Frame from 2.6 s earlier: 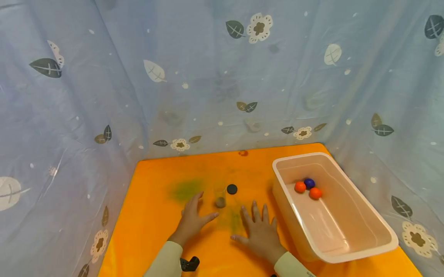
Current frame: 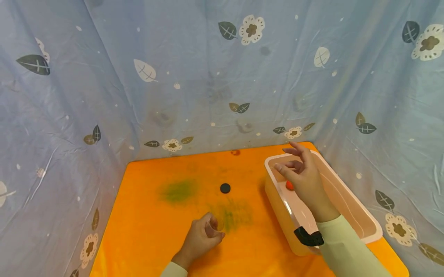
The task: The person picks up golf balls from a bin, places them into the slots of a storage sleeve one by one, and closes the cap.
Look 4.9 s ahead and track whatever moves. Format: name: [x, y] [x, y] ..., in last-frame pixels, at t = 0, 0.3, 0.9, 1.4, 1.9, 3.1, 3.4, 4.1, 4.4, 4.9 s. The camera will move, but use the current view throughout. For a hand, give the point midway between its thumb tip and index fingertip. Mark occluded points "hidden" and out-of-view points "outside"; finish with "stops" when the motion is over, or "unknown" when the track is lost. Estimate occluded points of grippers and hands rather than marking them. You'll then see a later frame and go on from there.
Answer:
orange golf ball: [290, 185] [290, 185] [290, 185] [290, 185] [288, 182] [289, 176] [287, 168] [270, 161] [257, 167] [232, 194]
right hand: [285, 153] [293, 144] [294, 160] [292, 174] [286, 179] [289, 179] [286, 170] [267, 162] [255, 168] [231, 198]

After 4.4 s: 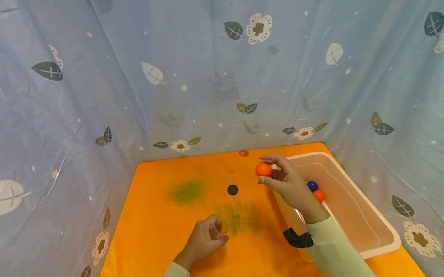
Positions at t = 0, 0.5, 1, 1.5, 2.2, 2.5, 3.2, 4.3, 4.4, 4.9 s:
orange golf ball: [263, 170] [237, 198] [226, 215] [224, 223] [214, 232] [213, 232] [212, 234] [214, 236] stops
right hand: [262, 171] [236, 201] [224, 218] [221, 226] [230, 206] [245, 179] [299, 150] [309, 166] [308, 167] [307, 174]

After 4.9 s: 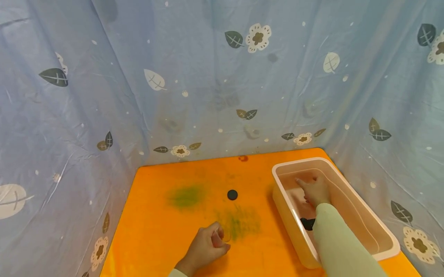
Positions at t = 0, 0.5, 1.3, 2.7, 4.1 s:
blue golf ball: [305, 193] [301, 195] [300, 187] [282, 163] [232, 220]
right hand: [306, 178] [300, 192] [297, 191] [276, 164] [226, 223]

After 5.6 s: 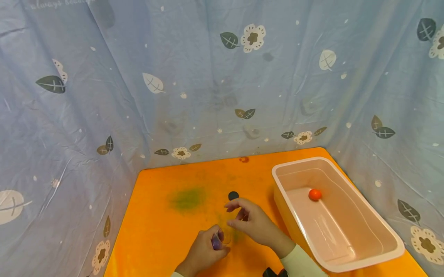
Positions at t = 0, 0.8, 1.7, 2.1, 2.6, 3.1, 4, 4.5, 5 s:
orange golf ball: [315, 195] [315, 195] [315, 195] [315, 195] [315, 195] [312, 192] [308, 189] [301, 181] [300, 169]
right hand: [227, 216] [257, 171] [293, 156] [305, 158] [309, 172] [309, 186] [306, 190] [298, 184] [296, 171]

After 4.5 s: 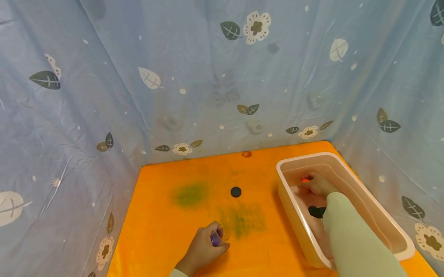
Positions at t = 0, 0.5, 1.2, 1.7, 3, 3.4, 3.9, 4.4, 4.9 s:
orange golf ball: [305, 182] [305, 170] [302, 165] [292, 163] [237, 210] [232, 222] [230, 228] [222, 233] [218, 235]
right hand: [302, 184] [301, 172] [298, 163] [291, 163] [233, 211] [229, 224] [227, 229] [228, 224] [224, 194]

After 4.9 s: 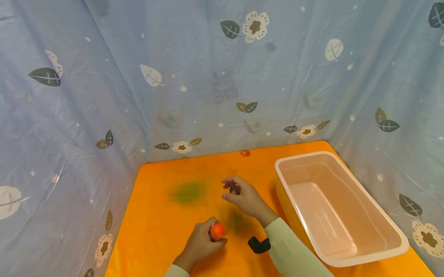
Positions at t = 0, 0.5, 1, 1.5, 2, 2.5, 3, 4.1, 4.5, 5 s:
black round cap: [234, 190] [234, 190] [235, 187] [236, 187] [239, 188] [244, 187] [240, 191] [223, 220] [224, 223] [227, 229]
right hand: [223, 190] [230, 179] [232, 186] [233, 189] [237, 189] [241, 189] [239, 194] [220, 226] [222, 231] [223, 237]

